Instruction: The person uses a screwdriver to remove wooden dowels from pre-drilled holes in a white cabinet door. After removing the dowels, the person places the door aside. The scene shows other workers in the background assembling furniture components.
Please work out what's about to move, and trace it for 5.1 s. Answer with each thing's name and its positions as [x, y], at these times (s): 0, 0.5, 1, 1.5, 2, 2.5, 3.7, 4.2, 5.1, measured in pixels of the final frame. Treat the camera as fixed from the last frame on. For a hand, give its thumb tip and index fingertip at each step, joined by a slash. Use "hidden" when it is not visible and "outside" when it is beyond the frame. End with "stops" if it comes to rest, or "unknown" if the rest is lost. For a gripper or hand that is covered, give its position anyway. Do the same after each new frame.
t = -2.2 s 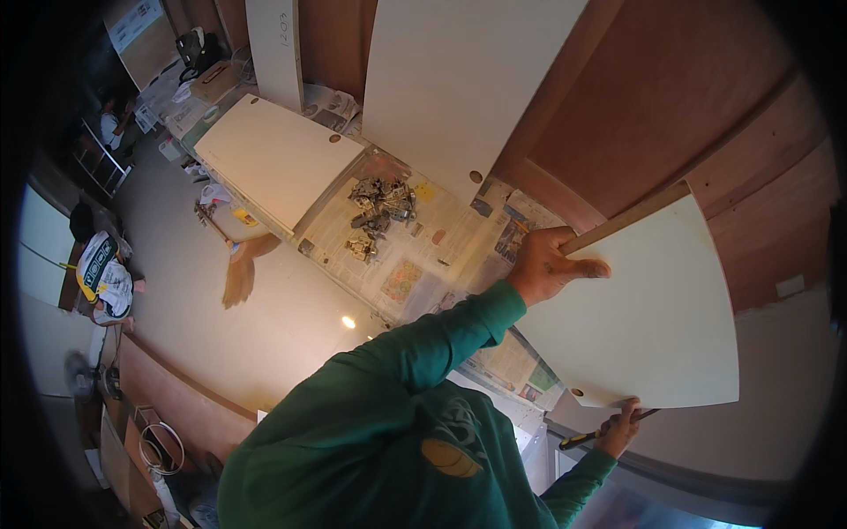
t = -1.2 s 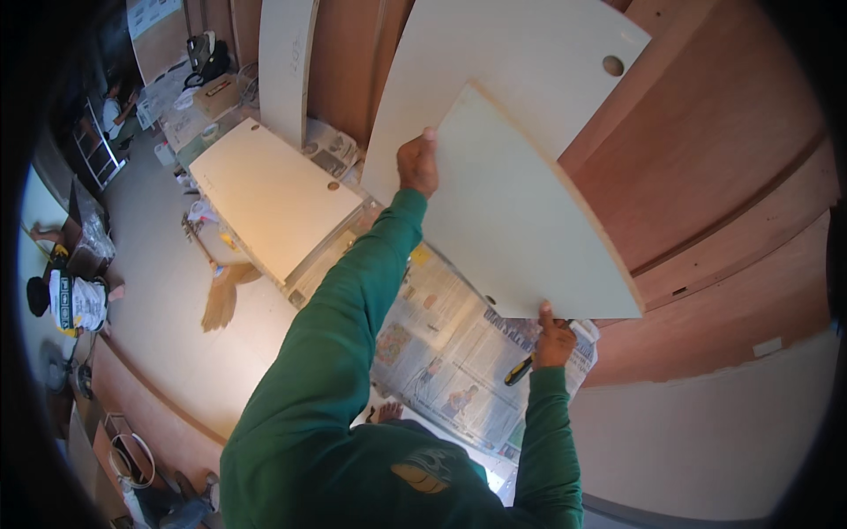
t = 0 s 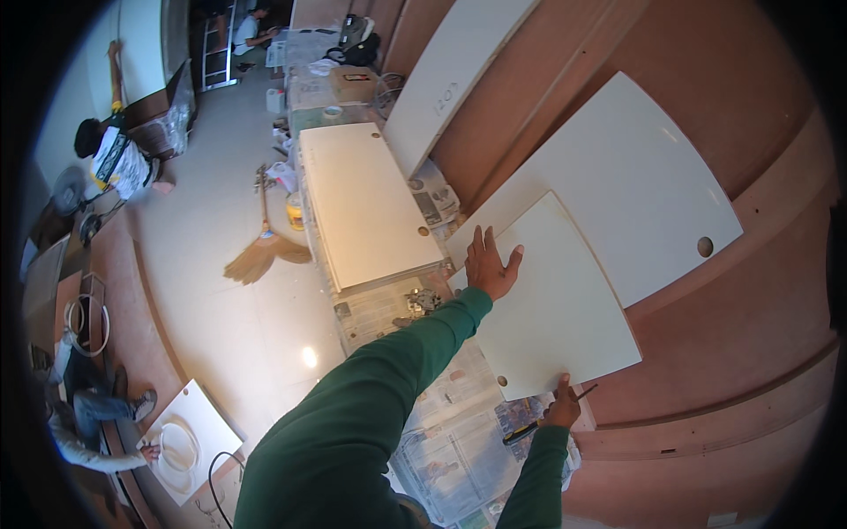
small white cabinet door: [553, 302] [536, 305] stops
yellow and black screwdriver: [543, 419] [521, 448] [485, 505] [493, 476] [508, 420] [447, 487] hidden hidden hidden
left hand: [518, 251]/[490, 231] [489, 400]/[481, 391] outside [379, 507]/[371, 501] [312, 502]/[314, 511] [277, 500]/[267, 492] outside outside [166, 509]/[172, 461]
right hand: [564, 377]/[558, 390] [555, 411]/[540, 411] [486, 501]/[470, 490] [491, 481]/[493, 467] [503, 417]/[513, 409] [399, 442]/[394, 425] unknown

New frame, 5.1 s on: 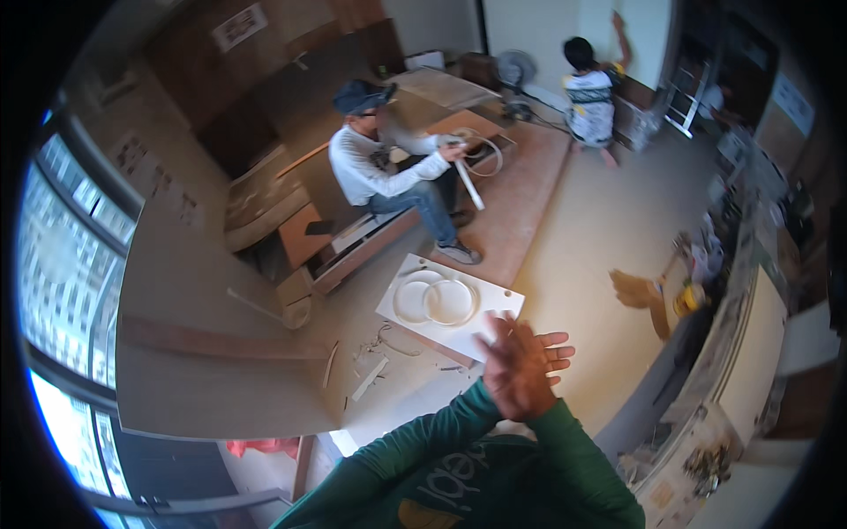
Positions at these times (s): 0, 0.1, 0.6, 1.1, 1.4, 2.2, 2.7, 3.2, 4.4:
left hand: [475, 339]/[523, 326] [475, 329]/[550, 345] [575, 399]/[591, 347] [486, 351]/[497, 362] [503, 325]/[545, 318] [402, 471]/[400, 465] [408, 457]/[408, 451] stops
right hand: [478, 378]/[487, 333] [560, 350]/[571, 327] [567, 334]/[517, 345] [612, 332]/[604, 311] [480, 366]/[488, 314] [563, 463]/[563, 468] [558, 441]/[557, 448] [559, 441]/[559, 448] [556, 454]/[555, 462]

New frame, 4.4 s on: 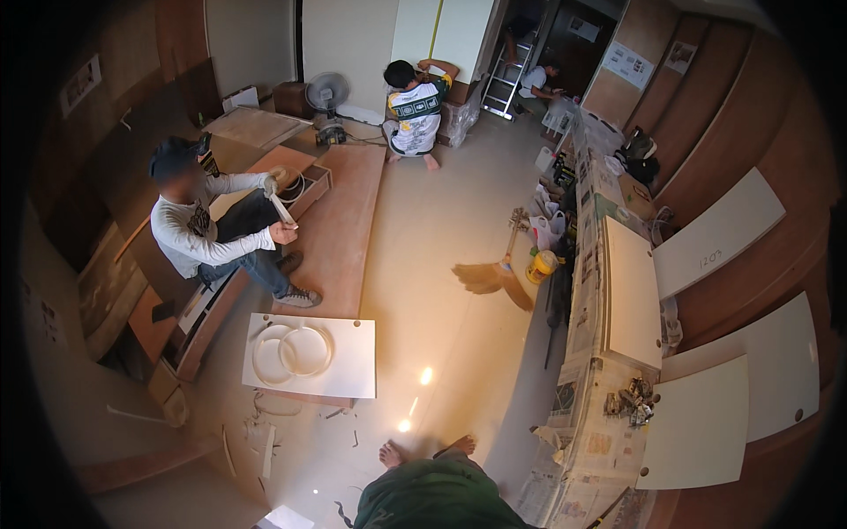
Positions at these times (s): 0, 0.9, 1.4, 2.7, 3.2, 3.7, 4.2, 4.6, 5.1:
left hand: [356, 522]/[353, 515] outside outside [377, 517]/[375, 509] [393, 484]/[393, 477] [409, 230]/[421, 246] [442, 185]/[458, 210] [422, 297]/[407, 308] [441, 252]/[442, 253]
right hand: [483, 463]/[486, 469] [493, 469]/[496, 474] [501, 472]/[505, 477] [536, 498]/[536, 501] [546, 480]/[544, 483] [551, 270]/[556, 266] [520, 304]/[532, 320] [516, 396]/[511, 414] [469, 410]/[453, 426]

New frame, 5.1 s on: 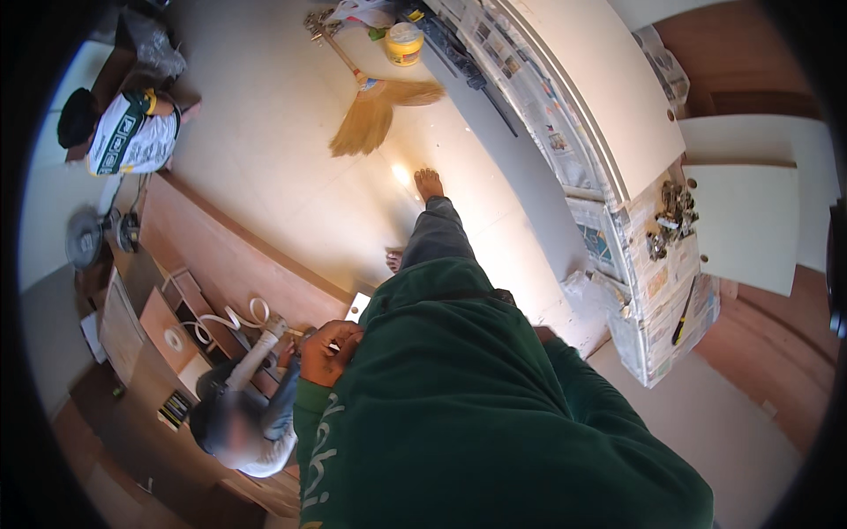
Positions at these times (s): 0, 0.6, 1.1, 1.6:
left hand: [359, 338]/[359, 333] [351, 329]/[350, 319] [353, 359]/[352, 356] [384, 409]/[378, 398]
right hand: [518, 319]/[518, 331] [521, 316]/[514, 304] [528, 276]/[534, 270] [448, 293]/[439, 278]

